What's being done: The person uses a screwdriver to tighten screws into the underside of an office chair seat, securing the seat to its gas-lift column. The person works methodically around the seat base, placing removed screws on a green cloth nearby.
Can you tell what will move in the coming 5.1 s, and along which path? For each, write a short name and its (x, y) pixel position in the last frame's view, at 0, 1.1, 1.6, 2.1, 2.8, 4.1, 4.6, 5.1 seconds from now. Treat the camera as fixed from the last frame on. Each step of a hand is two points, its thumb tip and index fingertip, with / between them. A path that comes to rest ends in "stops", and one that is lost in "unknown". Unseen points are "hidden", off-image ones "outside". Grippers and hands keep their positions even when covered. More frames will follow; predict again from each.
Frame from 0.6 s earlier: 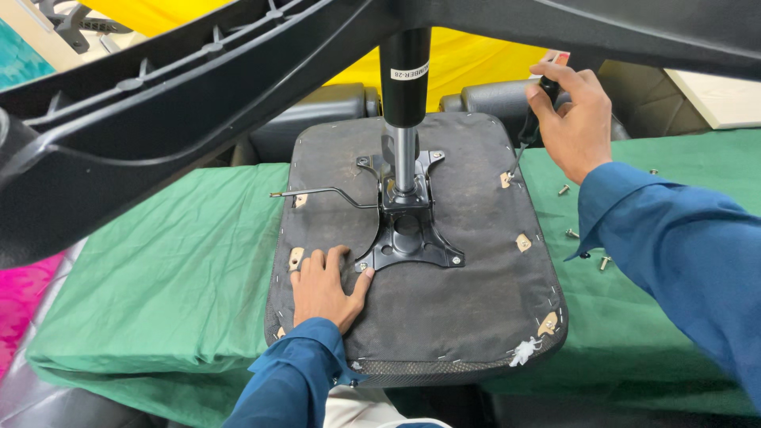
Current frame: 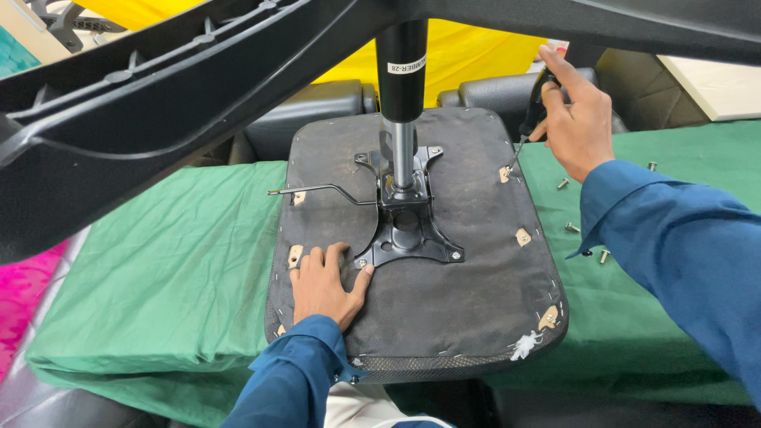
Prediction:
right hand: (544, 91)/(541, 57) (536, 86)/(538, 57) (552, 93)/(556, 64) (548, 90)/(548, 62) (530, 93)/(535, 70) (562, 94)/(566, 61) (549, 94)/(557, 68) (532, 91)/(539, 70)

